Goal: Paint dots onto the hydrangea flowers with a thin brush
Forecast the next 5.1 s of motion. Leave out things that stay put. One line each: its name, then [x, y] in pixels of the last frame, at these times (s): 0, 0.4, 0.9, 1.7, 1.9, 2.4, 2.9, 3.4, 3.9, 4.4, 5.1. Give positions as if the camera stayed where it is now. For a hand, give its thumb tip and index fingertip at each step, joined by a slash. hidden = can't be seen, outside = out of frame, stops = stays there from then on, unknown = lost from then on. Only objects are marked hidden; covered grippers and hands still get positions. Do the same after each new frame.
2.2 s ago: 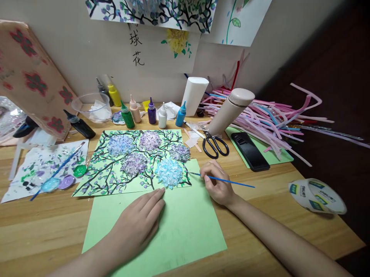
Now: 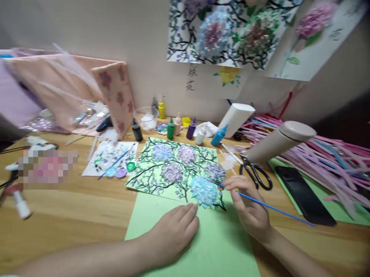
thin blue paintbrush: [261, 203] [130, 162] [131, 163] [264, 205] [272, 205] [286, 230] [273, 208] [264, 205] [260, 203] [262, 203] [263, 205]
left hand: [192, 234]/[197, 222] [191, 236]/[191, 229] [189, 237]/[191, 230] [186, 225]/[199, 223] [189, 225]/[198, 223] [189, 227]/[197, 225] [187, 222]/[197, 222] [191, 222]/[196, 221] stops
right hand: [229, 191]/[224, 191] [120, 168]/[120, 174] [124, 166]/[123, 172] [251, 200]/[247, 203] [257, 200]/[252, 202] [261, 214]/[257, 211] [255, 199]/[250, 198] [243, 199]/[239, 203] stops

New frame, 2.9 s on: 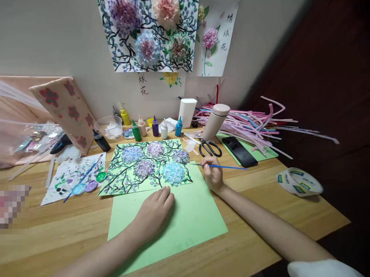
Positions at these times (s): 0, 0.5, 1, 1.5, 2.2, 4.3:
thin blue paintbrush: [217, 166] [212, 166] [210, 166] [211, 166] [212, 167] [118, 160]
right hand: [206, 165]/[204, 166] [200, 168]/[198, 172] [199, 169]/[197, 173] [201, 168]/[198, 172] [200, 168]/[198, 173] [106, 171]/[103, 175]

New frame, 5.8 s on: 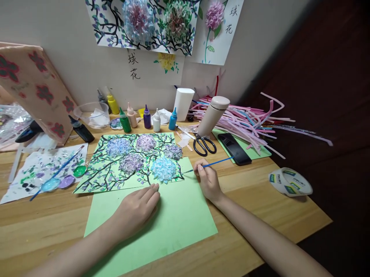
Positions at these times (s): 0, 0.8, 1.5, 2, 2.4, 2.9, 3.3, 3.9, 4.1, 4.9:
thin blue paintbrush: [209, 165] [207, 166] [206, 166] [205, 165] [220, 168] [54, 168] [58, 171] [191, 152] [214, 170] [208, 171]
right hand: [199, 165]/[195, 172] [199, 167]/[195, 174] [198, 166]/[194, 171] [198, 167]/[194, 171] [200, 163]/[196, 165] [46, 181]/[47, 183] [51, 182]/[51, 183] [177, 152]/[175, 156] [202, 168]/[199, 175] [194, 172]/[193, 179]

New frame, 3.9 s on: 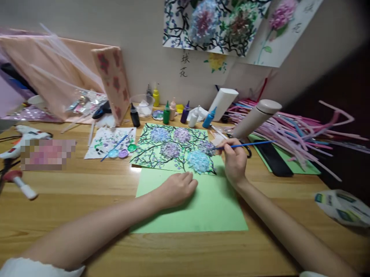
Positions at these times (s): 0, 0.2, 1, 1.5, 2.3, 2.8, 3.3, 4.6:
thin blue paintbrush: [240, 145] [257, 168] [250, 168] [249, 168] [256, 170] [153, 149] [135, 148] [248, 172]
left hand: [190, 185]/[191, 186] [192, 182]/[192, 184] [195, 181]/[193, 183] [195, 181]/[194, 183] [194, 182]/[193, 185] [193, 189]/[200, 183] [193, 191]/[198, 187] [192, 182]/[193, 184]
right hand: [224, 144]/[220, 147] [243, 164]/[239, 170] [234, 166]/[231, 173] [234, 166]/[231, 172] [238, 167]/[233, 172] [146, 152]/[141, 155] [123, 153]/[120, 156] [233, 169]/[231, 176]

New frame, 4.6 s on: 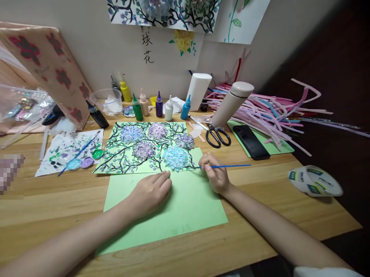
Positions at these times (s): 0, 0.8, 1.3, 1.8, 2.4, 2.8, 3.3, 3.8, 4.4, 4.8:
thin blue paintbrush: [221, 166] [222, 166] [221, 165] [221, 166] [218, 190] [224, 171] stops
left hand: [166, 185]/[168, 186] [166, 185]/[168, 186] [166, 185]/[168, 187] [166, 185]/[168, 187] [205, 205]/[207, 208] [249, 183]/[242, 195] [238, 191]/[237, 205] stops
right hand: [206, 164]/[205, 172] [206, 164]/[205, 171] [207, 163]/[206, 171] [207, 165]/[206, 173] [205, 175]/[195, 170] [243, 147]/[253, 133] [244, 140]/[257, 131] [257, 144]/[259, 142] [257, 143]/[257, 143] [263, 153]/[260, 144]

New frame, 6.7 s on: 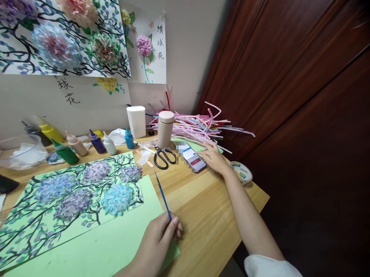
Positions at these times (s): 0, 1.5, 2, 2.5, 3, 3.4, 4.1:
right hand: [202, 153]/[195, 153] [190, 153]/[185, 150] [194, 150]/[190, 144] [197, 156]/[195, 150] [196, 154]/[196, 155] [196, 153]/[190, 150] [201, 150]/[196, 157]

